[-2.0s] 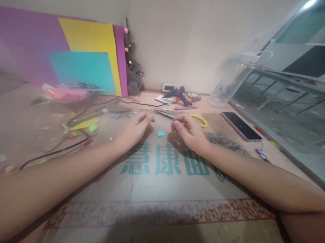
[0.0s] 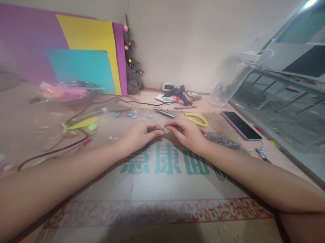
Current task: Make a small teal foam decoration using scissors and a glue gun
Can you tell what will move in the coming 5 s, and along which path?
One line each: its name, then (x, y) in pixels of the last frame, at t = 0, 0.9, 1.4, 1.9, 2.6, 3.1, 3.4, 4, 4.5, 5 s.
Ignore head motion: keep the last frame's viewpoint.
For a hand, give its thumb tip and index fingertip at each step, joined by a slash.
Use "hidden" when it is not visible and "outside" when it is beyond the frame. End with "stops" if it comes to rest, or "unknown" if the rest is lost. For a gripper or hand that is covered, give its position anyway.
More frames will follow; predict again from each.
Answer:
right hand: (167, 127)/(165, 127) (170, 130)/(164, 128) (165, 132)/(164, 132) (165, 129)/(168, 132) (164, 134)/(162, 131) (166, 131)/(164, 132) stops

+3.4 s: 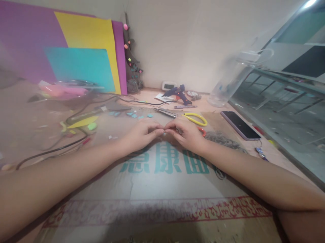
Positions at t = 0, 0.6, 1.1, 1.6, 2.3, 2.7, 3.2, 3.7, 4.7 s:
left hand: (165, 131)/(163, 137) (164, 131)/(161, 134) (163, 132)/(159, 134) (163, 133)/(160, 135) (161, 131)/(161, 132) (160, 131)/(160, 132) (159, 131)/(161, 132) (156, 133)/(160, 134) (165, 125)/(162, 136)
right hand: (166, 130)/(165, 132) (165, 129)/(165, 130) (165, 131)/(163, 124) (165, 131)/(164, 132) (170, 124)/(170, 125) (170, 123)/(169, 125) (170, 124)/(169, 126) (169, 125)/(168, 126) (166, 127)/(166, 129)

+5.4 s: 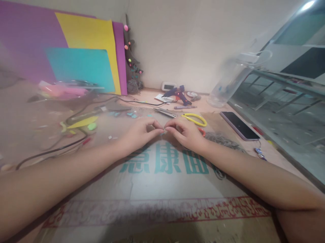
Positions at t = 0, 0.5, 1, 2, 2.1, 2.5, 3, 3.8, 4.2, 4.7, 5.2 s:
right hand: (166, 128)/(165, 130) (165, 131)/(162, 128) (165, 131)/(163, 130) (164, 131)/(164, 131) (162, 136)/(160, 127) (166, 129)/(165, 131) (167, 128)/(166, 130) (173, 124)/(171, 123) (176, 128)/(173, 135) (164, 131)/(163, 129) (167, 128)/(165, 131)

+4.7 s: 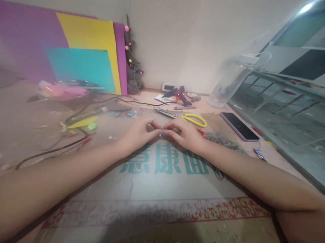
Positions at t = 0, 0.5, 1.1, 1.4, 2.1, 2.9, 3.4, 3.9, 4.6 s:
left hand: (163, 131)/(159, 133) (164, 133)/(160, 131) (161, 123)/(161, 134) (164, 127)/(160, 137) (164, 132)/(160, 136) stops

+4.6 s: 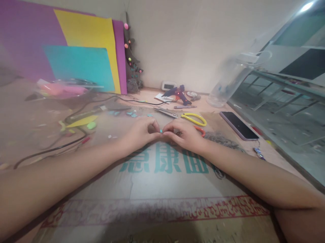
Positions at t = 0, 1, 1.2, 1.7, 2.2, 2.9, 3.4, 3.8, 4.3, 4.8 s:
small teal foam heart: (161, 131) (162, 134) (162, 133) hidden hidden (164, 128) (169, 120) (169, 119) (174, 114) (177, 111)
left hand: (165, 134)/(157, 136) (160, 134)/(158, 134) (159, 134)/(162, 134) (157, 136)/(157, 137) unknown
right hand: (164, 133)/(163, 134) (170, 123)/(170, 124) (171, 122)/(170, 124) (170, 123)/(170, 125) (170, 123)/(170, 125) (169, 128)/(167, 131) (172, 120)/(173, 120) (172, 120)/(173, 120) (176, 112)/(178, 113) (179, 109)/(181, 110)

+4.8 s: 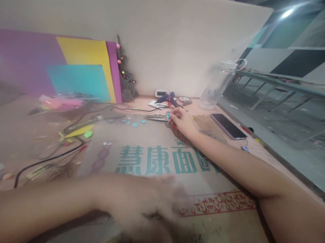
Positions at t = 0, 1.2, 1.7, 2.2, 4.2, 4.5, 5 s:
small teal foam heart: (168, 116) (156, 130) (155, 131) (151, 124) stops
dark blue glue gun: (170, 99) (170, 99) (170, 99) (170, 99) (181, 120) (177, 130) (176, 128)
left hand: (172, 216)/(182, 200) (153, 130)/(152, 138) (153, 131)/(152, 138) (150, 125)/(146, 133) (148, 125)/(145, 130) (147, 125)/(144, 128) (147, 124)/(144, 128)
right hand: (169, 114)/(171, 115) (159, 129)/(158, 127) (158, 129)/(159, 130) (156, 138)/(155, 136) (173, 127)/(174, 128) (168, 137)/(172, 137) (169, 134)/(177, 136)

